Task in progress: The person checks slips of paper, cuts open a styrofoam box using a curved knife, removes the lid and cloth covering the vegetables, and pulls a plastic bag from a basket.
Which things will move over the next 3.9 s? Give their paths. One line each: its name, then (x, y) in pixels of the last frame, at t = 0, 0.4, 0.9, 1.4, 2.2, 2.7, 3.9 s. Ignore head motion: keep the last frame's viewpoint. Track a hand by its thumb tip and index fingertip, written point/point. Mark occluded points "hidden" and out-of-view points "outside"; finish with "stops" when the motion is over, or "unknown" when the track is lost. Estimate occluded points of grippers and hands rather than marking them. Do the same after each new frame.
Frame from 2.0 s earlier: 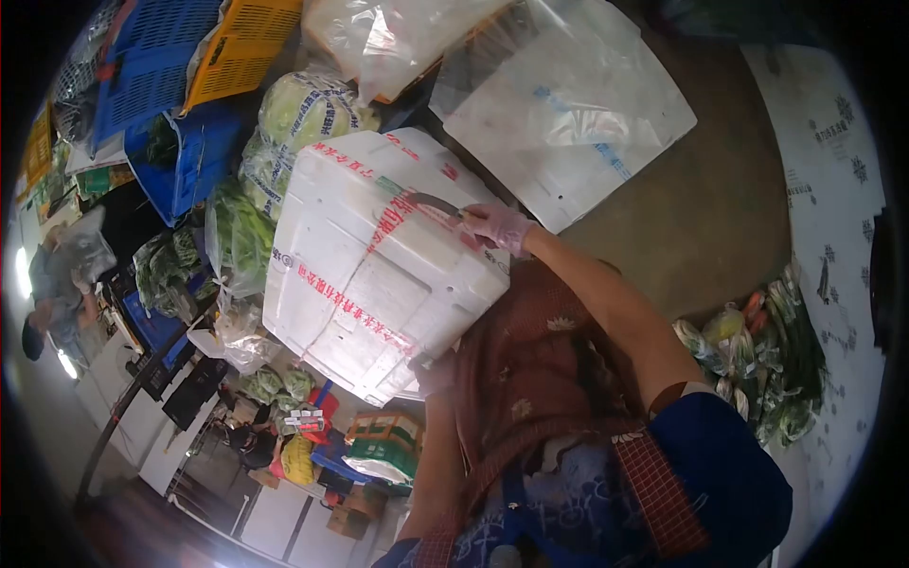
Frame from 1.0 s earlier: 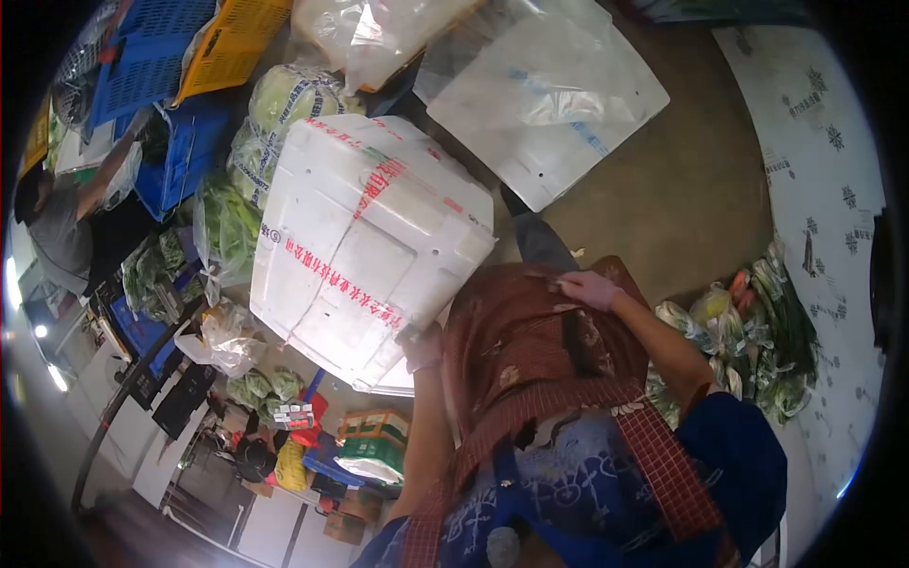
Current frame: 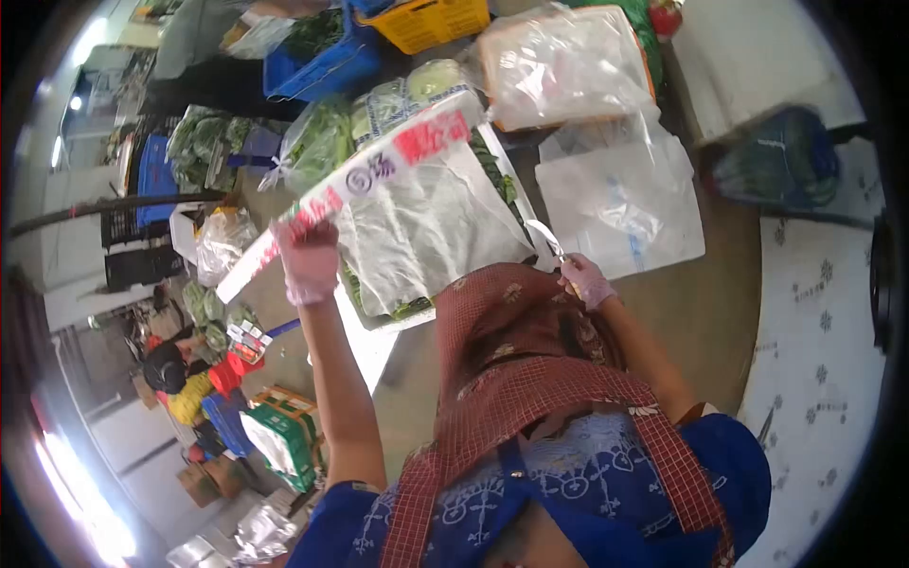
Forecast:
curved knife with yellow handle: (551, 244) (473, 252) (309, 242) (299, 225) hidden hidden hidden
styrofoam box lid with red-lettered tape: (352, 182) (319, 145) (338, 154) (344, 148) (361, 174) (346, 132) (432, 102)
left hand: (277, 226)/(301, 218) (233, 200)/(256, 199) (229, 206)/(254, 203) (224, 193)/(246, 193) (231, 208)/(259, 203) (218, 177)/(243, 176) (309, 86)/(329, 82)
right hand: (563, 265)/(559, 263) (483, 275)/(479, 259) (313, 243)/(317, 234) (300, 222)/(308, 219) (339, 188)/(343, 181) (343, 196)/(347, 195) (651, 244)/(649, 245)

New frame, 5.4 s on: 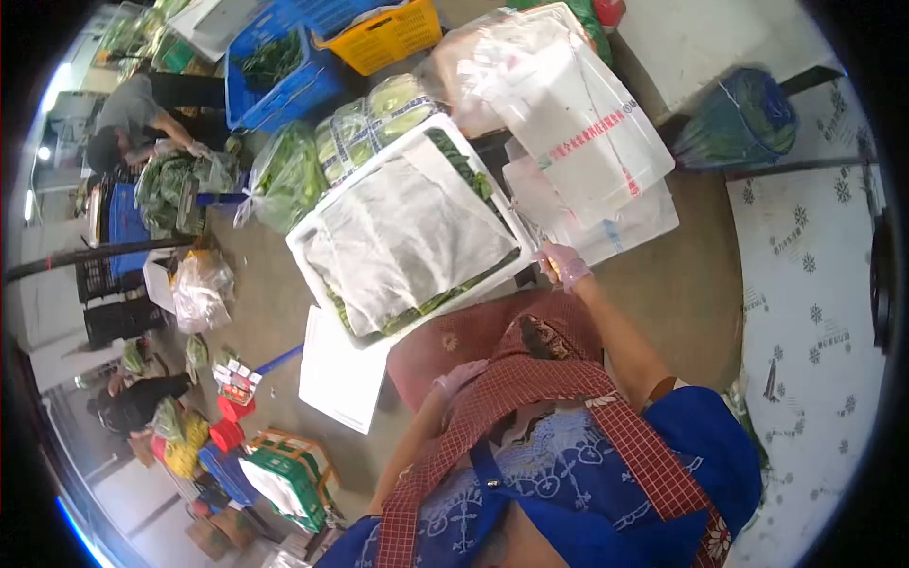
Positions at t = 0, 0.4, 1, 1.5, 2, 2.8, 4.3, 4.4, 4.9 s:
curved knife with yellow handle: (540, 248) (529, 255) (524, 235) (523, 248) (522, 262) stops
white cloth: (405, 234) (405, 234) (405, 234) (385, 249) (380, 248) (336, 276) (334, 236) (345, 229) (373, 319)
left hand: (481, 371)/(479, 365) (429, 442)/(423, 437) (416, 433)/(416, 429) (401, 426)/(411, 423) (405, 421)/(414, 416) (414, 425)/(414, 419) (413, 418)/(419, 413) (406, 416)/(413, 411) (398, 430)/(399, 424)
right hand: (542, 248)/(539, 260) (532, 268)/(533, 279) (526, 268)/(537, 260) (460, 218)/(470, 209) (459, 215)/(468, 214) (359, 280)/(363, 258) (351, 222)/(337, 214) (368, 224)/(355, 217) (415, 320)/(404, 313)

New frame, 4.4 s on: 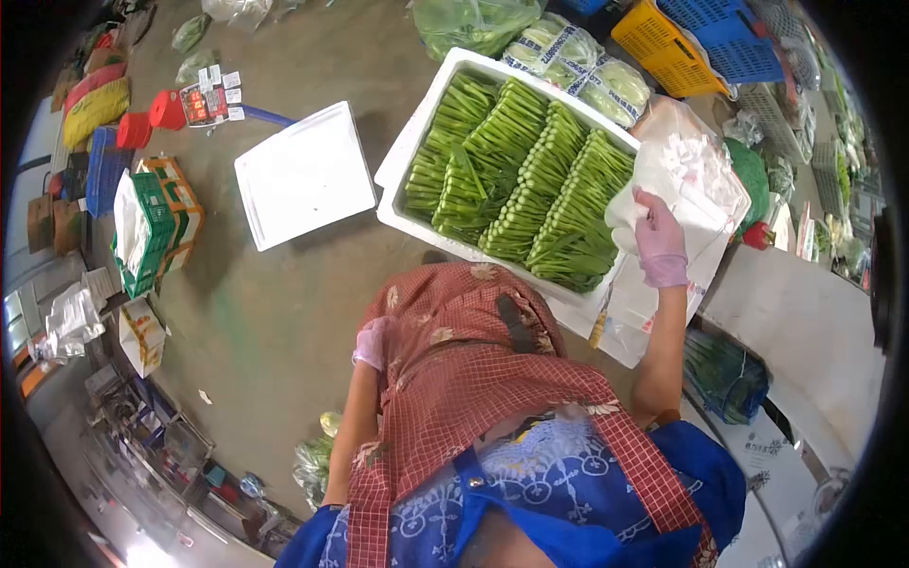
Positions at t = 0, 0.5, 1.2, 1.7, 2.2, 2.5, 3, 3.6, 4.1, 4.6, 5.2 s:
white cloth: (638, 202) (555, 255) (572, 315) (573, 302) stops
left hand: (383, 320)/(390, 320) (362, 327)/(365, 319) (321, 316)/(326, 312) (344, 274)/(354, 272) (294, 467)/(346, 428) outside outside outside outside outside (345, 386)/(329, 353)
right hand: (645, 220)/(639, 197) (584, 319)/(578, 300) (596, 314)/(599, 310) (600, 291)/(610, 281) (552, 280)/(552, 278) (545, 269)/(549, 270) (539, 289)/(538, 292) (550, 281)/(552, 282) (549, 287)/(545, 293) (546, 284)/(542, 287) (535, 278)/(532, 282)

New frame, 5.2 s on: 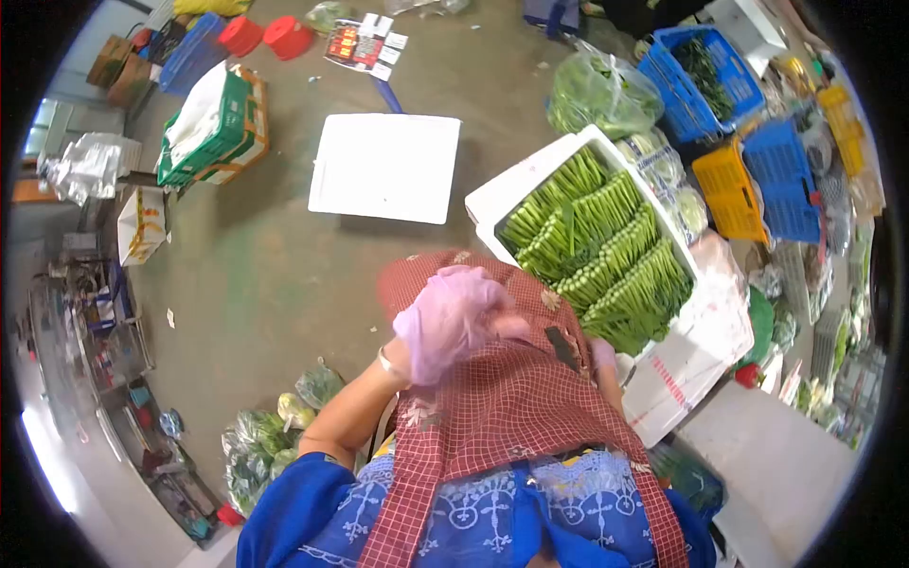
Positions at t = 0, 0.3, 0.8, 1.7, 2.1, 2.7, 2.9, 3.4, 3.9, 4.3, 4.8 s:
left hand: (518, 336)/(496, 305) (441, 311)/(420, 295) (365, 251)/(358, 237) (327, 196)/(331, 183) (334, 192)/(335, 177) (346, 214)/(351, 194) (344, 215)/(347, 197) (348, 225)/(355, 205) (354, 230)/(364, 207) (351, 228)/(359, 205) (344, 214)/(346, 202)
right hand: (585, 337)/(579, 341) (581, 323)/(578, 331) (535, 284)/(536, 288) (466, 293)/(464, 300) (441, 325)/(444, 332) (436, 333)/(438, 333) (436, 335)/(442, 332) (471, 359)/(476, 358) (486, 393)/(492, 396) (486, 391)/(491, 393) (487, 379)/(496, 383)

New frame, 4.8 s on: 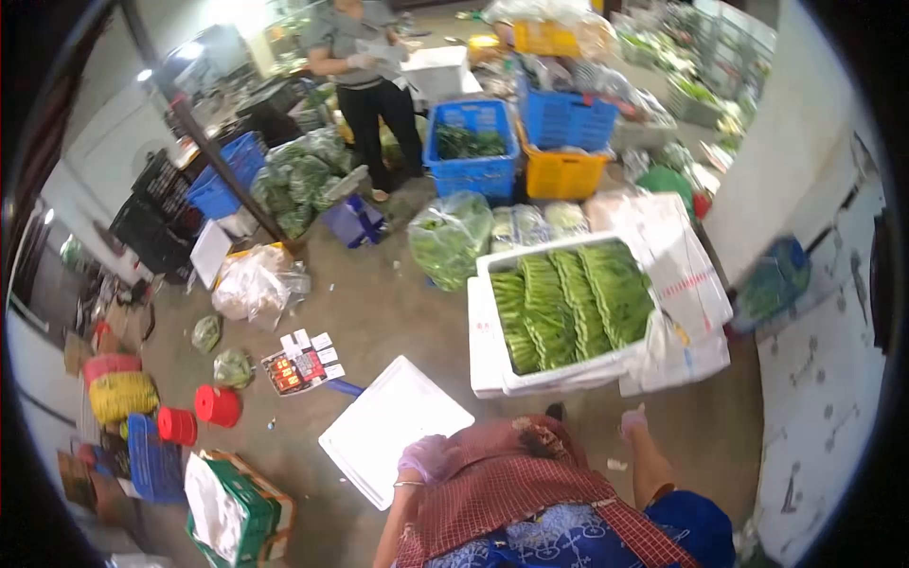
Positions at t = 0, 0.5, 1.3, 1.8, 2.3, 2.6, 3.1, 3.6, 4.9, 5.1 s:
left hand: (458, 446)/(446, 444) (447, 452)/(434, 450) (444, 451)/(434, 450) (446, 457)/(430, 456) (444, 453)/(431, 458) (432, 449)/(423, 454) (378, 449)/(372, 454) (320, 420)/(290, 400) (331, 413)/(309, 396) (327, 406)/(303, 388)
right hand: (621, 431)/(626, 425) (618, 413)/(625, 407) (609, 421)/(617, 416) (580, 417)/(582, 422) (560, 403)/(566, 404) (525, 382)/(534, 386) (513, 413)/(519, 418) (489, 438)/(498, 441) (489, 445)/(498, 449) (490, 446)/(499, 450)

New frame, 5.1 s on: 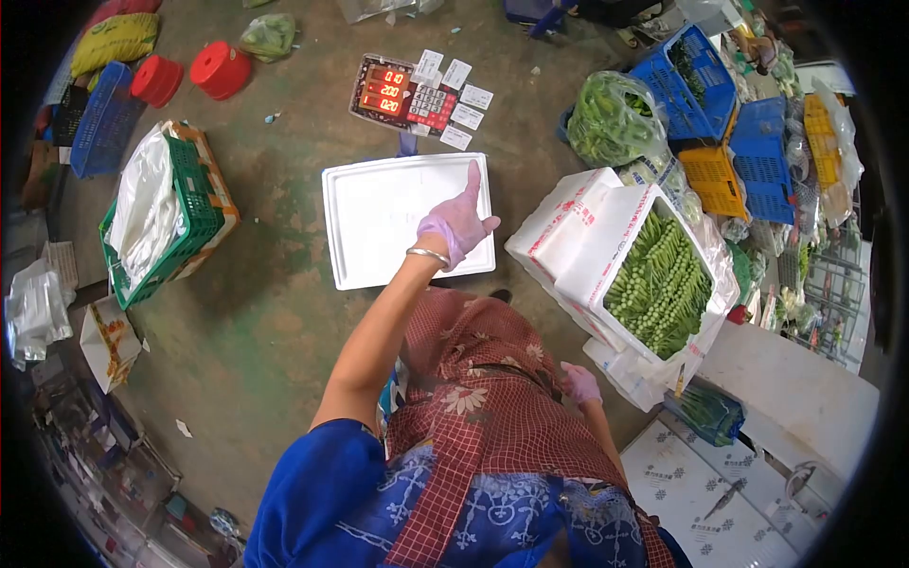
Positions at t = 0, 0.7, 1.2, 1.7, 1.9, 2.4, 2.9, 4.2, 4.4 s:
left hand: (491, 221)/(467, 165) (499, 219)/(469, 163) (482, 176)/(441, 123) (496, 200)/(464, 146) (488, 244)/(459, 194) (443, 334)/(432, 308) (438, 426)/(420, 408) (143, 375)/(151, 370) (120, 342)/(127, 338)
right hand: (566, 366)/(564, 370) (563, 368)/(559, 372) (561, 366)/(557, 367) (557, 362)/(556, 364) (556, 364)/(552, 361) (578, 352)/(573, 353) (529, 411)/(533, 411) (136, 281)/(145, 275) (127, 252)/(130, 245)

